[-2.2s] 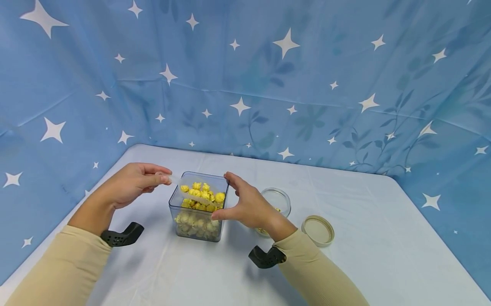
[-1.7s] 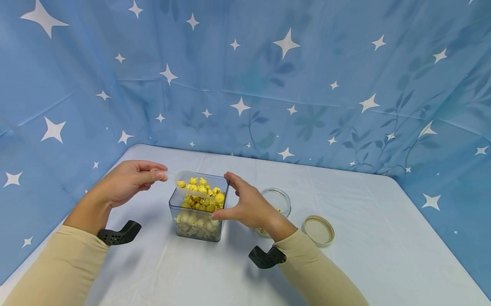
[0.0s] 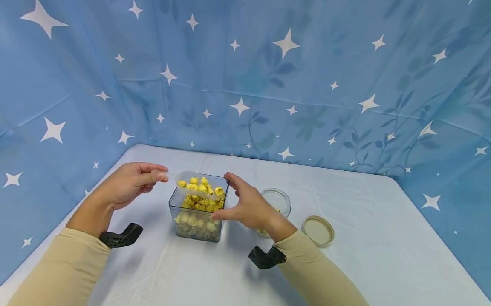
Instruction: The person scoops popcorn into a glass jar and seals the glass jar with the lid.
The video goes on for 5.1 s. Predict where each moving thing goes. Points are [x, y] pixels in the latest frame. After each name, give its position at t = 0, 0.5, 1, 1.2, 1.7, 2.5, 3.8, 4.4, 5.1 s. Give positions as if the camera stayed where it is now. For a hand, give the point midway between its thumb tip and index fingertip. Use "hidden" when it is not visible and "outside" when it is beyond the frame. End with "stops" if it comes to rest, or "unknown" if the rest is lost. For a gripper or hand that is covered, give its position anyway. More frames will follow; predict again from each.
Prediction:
translucent plastic scoop: [190, 184] [191, 180] [198, 178] [204, 177] [218, 177] [237, 179] [252, 186] stops
left hand: [168, 173] [168, 169] [174, 166] [181, 165] [195, 166] [216, 166] [240, 172] [241, 171] [236, 170]

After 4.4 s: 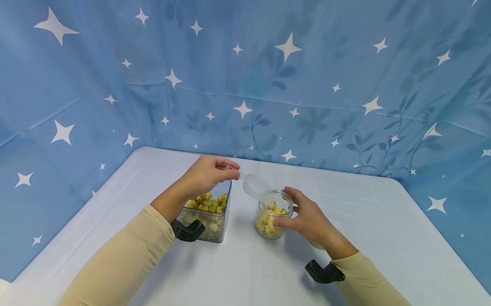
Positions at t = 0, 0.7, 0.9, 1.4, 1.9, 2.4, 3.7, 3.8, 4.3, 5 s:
translucent plastic scoop: [255, 186] [252, 185] [245, 182] [221, 179] [202, 176] [188, 175] [187, 178] [188, 180] [193, 186] [194, 191]
left hand: [243, 172] [238, 171] [229, 169] [202, 167] [183, 165] [170, 163] [179, 163] [182, 165] [194, 172] [194, 176]
right hand: [282, 204] [282, 204] [282, 202] [268, 191] [243, 189] [227, 193] unknown

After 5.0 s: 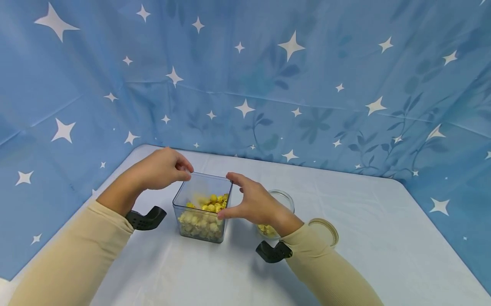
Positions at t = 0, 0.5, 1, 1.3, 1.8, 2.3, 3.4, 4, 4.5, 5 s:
translucent plastic scoop: [195, 190] [194, 192] [195, 196] [194, 198] [198, 203] [199, 203] [197, 206] [197, 201] [198, 196] [196, 191]
left hand: [195, 176] [193, 179] [190, 181] [186, 184] [196, 190] [196, 188] [195, 190] [187, 183] [182, 180] [179, 177]

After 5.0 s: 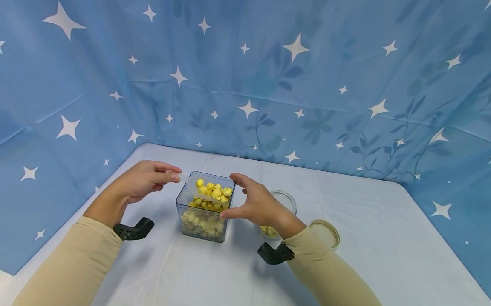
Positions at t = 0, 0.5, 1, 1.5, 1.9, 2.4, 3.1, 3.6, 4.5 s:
translucent plastic scoop: [199, 189] [201, 193] [200, 187] [198, 185] [200, 187] [197, 183] [194, 179] [193, 178] [210, 177]
left hand: [183, 174] [185, 177] [181, 174] [179, 174] [182, 174] [176, 171] [173, 169] [171, 167] [188, 165]

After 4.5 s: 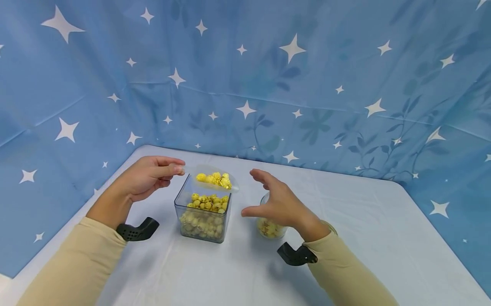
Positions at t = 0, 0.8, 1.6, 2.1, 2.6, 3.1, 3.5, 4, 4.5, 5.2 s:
translucent plastic scoop: [208, 178] [241, 176] [251, 183] [254, 186] [258, 186] [264, 186] [267, 187] [264, 185] [247, 180] [212, 176]
left hand: [186, 166] [220, 165] [233, 171] [238, 171] [242, 171] [250, 171] [252, 172] [246, 170] [223, 167] [182, 167]
right hand: [249, 191] [278, 202] stops

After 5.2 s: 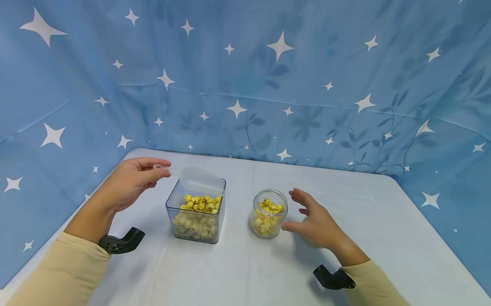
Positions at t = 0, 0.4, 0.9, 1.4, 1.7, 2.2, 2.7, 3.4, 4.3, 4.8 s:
translucent plastic scoop: [192, 178] [185, 183] [187, 193] [189, 196] [189, 195] [193, 196] stops
round beige jar lid: [306, 241] [306, 241] [306, 241] [306, 241] [306, 241] [317, 230] [318, 229] [318, 227] [317, 209] [317, 204]
left hand: [172, 169] [166, 175] [169, 180] [171, 182] [171, 183] [165, 183] [168, 164] [224, 187] [269, 206] [269, 201]
right hand: [290, 207] [300, 212] [307, 215] [313, 215] [315, 217] [319, 220] [321, 226] [320, 223] [310, 208] [309, 202]

